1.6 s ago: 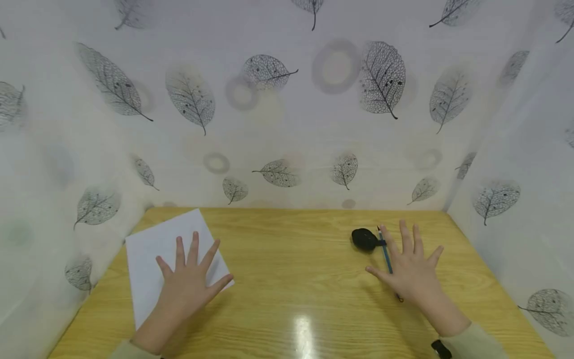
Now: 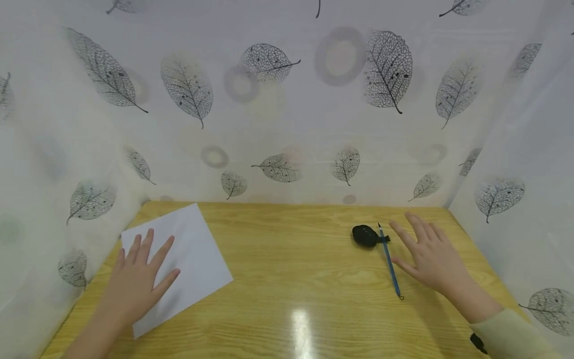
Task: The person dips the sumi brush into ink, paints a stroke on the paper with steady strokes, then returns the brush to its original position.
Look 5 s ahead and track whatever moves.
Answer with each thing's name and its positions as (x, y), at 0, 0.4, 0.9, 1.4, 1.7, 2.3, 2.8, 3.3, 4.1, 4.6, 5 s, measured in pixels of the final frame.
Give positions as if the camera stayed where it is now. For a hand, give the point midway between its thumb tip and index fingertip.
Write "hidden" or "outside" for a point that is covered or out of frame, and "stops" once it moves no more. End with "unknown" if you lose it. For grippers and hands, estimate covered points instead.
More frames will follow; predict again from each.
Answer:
white sheet of paper: (173, 262) (173, 262) (173, 262) (173, 262) (173, 262) (174, 262) (177, 263) (183, 263) (199, 266) (209, 268) (219, 267)
blue-handled sumi brush: (389, 260) (389, 260) (389, 260) (389, 260) (389, 260) (389, 260) (389, 260) (389, 260) (385, 259) (386, 252) (386, 248)
left hand: (177, 255) (168, 263) (164, 272) (165, 281) (166, 285) (166, 291) (167, 292) (173, 294) (188, 296) (196, 296) (205, 295)
right hand: (389, 240) (389, 245) (391, 259) (384, 261) (384, 259) (386, 263) (387, 263) (389, 264) (387, 263) (387, 255) (387, 248)

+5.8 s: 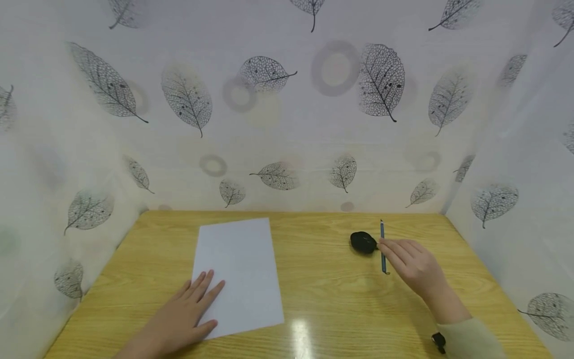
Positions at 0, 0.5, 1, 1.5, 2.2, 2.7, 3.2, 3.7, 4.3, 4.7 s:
white sheet of paper: (236, 275) (252, 274) (264, 273) (274, 271) (286, 272) (294, 273) stops
blue-handled sumi brush: (383, 246) (384, 245) (388, 241) (396, 236) (400, 234) (397, 234) (395, 235) (394, 235) (402, 233) (407, 234)
left hand: (222, 302) (237, 300) (250, 298) (259, 296) unknown
right hand: (385, 245) (384, 243) (387, 238) (392, 234) (398, 233) (398, 233) (394, 234) (394, 233) (404, 231) (410, 232)

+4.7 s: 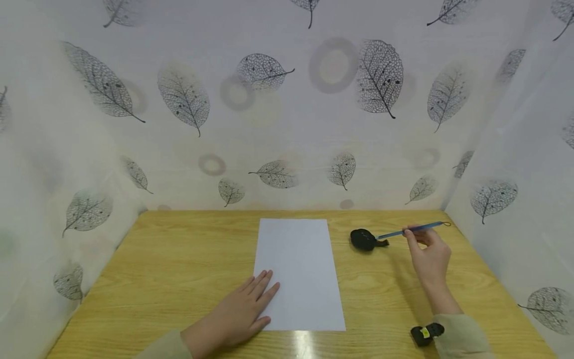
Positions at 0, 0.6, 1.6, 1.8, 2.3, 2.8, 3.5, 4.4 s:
blue-handled sumi brush: (407, 230) (412, 231) (416, 230) (412, 230) (417, 231) (413, 230) (415, 224) (396, 219)
right hand: (409, 229) (412, 229) (417, 228) (414, 227) (416, 228) (414, 229) (417, 223) (395, 218)

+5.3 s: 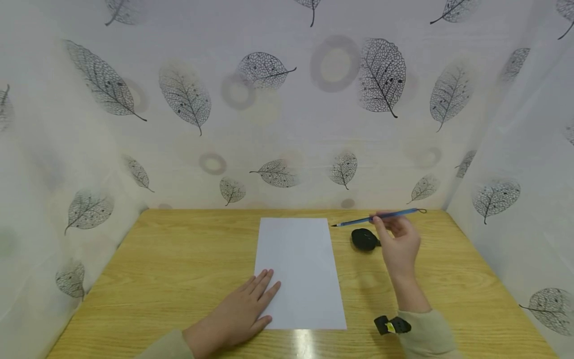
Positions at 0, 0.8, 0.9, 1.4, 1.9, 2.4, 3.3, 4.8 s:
blue-handled sumi brush: (374, 218) (351, 221) (347, 221) (334, 226) (320, 233) (312, 235) (305, 237) (306, 239)
right hand: (375, 216) (353, 219) (349, 220) (335, 224) (321, 230) (312, 233) (306, 235) (306, 238)

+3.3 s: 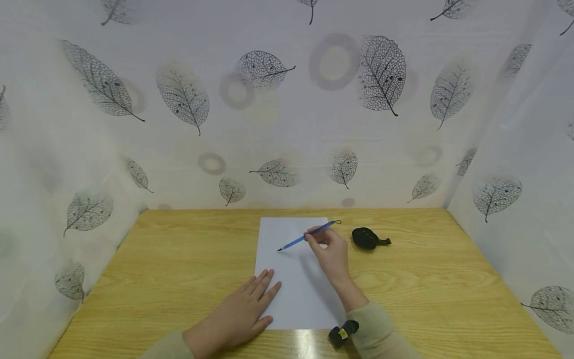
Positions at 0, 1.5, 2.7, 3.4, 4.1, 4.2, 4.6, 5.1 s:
blue-handled sumi brush: (306, 236) (307, 239) (324, 237) (337, 238) (343, 239) stops
right hand: (306, 234) (307, 238) (325, 236) (336, 236) (342, 237) stops

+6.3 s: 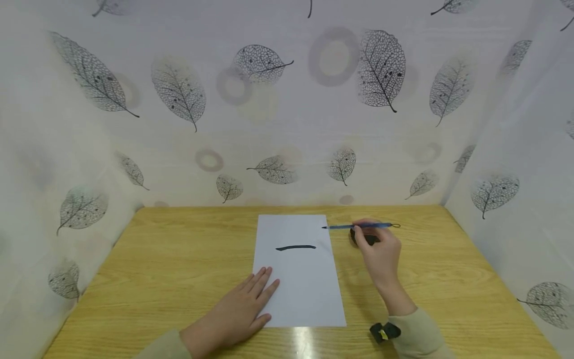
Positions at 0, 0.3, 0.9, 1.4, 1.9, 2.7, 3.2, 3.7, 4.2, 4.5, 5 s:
blue-handled sumi brush: (357, 226) (361, 228) (374, 228) (379, 230) (376, 236) (387, 243) (388, 251) (389, 255) (389, 257) stops
right hand: (356, 225) (359, 227) (371, 227) (377, 229) (374, 238) (387, 244) (389, 251) (391, 256) (390, 261) (391, 263) (389, 265)

